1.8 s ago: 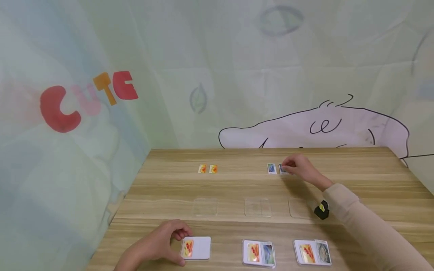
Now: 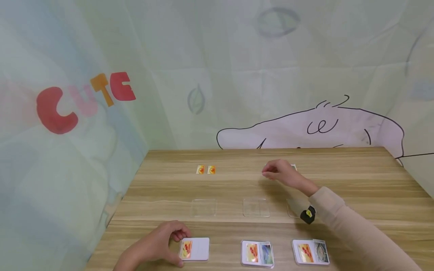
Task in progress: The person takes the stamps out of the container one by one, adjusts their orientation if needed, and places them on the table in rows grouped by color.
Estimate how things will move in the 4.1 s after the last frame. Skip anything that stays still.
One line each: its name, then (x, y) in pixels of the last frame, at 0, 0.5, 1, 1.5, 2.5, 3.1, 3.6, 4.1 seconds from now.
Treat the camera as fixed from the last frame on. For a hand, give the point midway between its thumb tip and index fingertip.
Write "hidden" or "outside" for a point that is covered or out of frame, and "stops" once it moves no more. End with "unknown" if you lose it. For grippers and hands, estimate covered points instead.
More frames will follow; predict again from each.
right hand: (254, 173) (248, 175) (240, 178) (234, 182) (223, 195) (218, 199) (212, 203) (204, 208)

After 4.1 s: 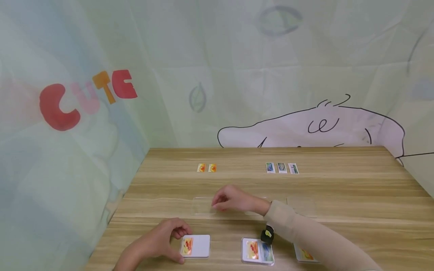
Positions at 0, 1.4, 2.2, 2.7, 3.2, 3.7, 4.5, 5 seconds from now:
right hand: (205, 206) (189, 220) (186, 227) (184, 231) (184, 234) stops

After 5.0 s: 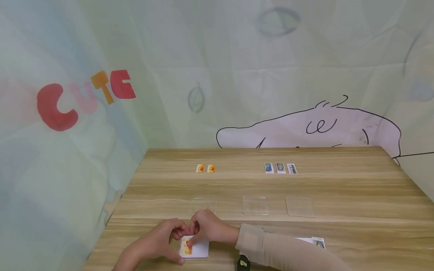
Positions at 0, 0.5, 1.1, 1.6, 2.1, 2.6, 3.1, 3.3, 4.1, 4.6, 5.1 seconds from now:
yellow and red stamp: (188, 246) (189, 244) (190, 242) (190, 242) (191, 242) (191, 242) (192, 241) (192, 241) (193, 240) (193, 238) (195, 235)
right hand: (183, 238) (183, 237) (184, 235) (185, 235) (185, 234) (186, 234) (185, 234) (185, 232) (186, 230) (187, 228) (187, 225)

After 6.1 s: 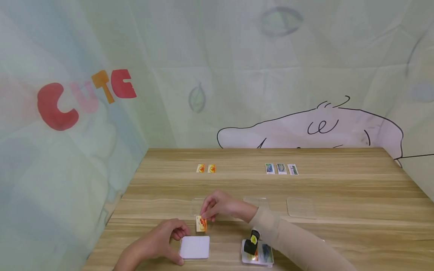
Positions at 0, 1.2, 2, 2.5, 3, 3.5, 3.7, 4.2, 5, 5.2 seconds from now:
yellow and red stamp: (201, 224) (207, 214) (212, 207) (215, 202) (216, 198) (217, 195) (218, 192) (220, 189) (222, 184) (223, 182)
right hand: (194, 215) (200, 205) (205, 198) (207, 194) (209, 190) (210, 187) (211, 185) (213, 182) (215, 178) (216, 176)

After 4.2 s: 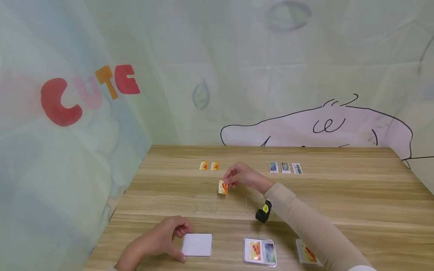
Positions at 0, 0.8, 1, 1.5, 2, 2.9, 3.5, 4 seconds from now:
yellow and red stamp: (223, 187) (225, 182) (226, 180) (228, 175) (227, 172) (227, 167) stops
right hand: (216, 180) (218, 176) (219, 174) (222, 169) (222, 166) (220, 162) stops

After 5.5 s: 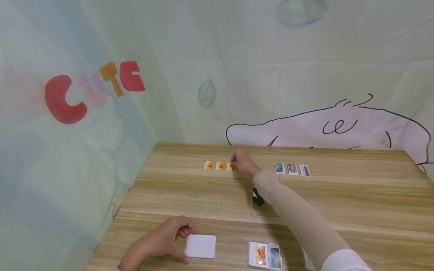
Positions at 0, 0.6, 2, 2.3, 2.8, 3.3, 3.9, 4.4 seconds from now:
left hand: (185, 245) (185, 246) (193, 234) (200, 232) (213, 228) (224, 230) (235, 231) (242, 235)
right hand: (223, 163) (224, 161) (228, 166) (230, 169) (238, 177) (249, 185) (260, 198) (266, 208)

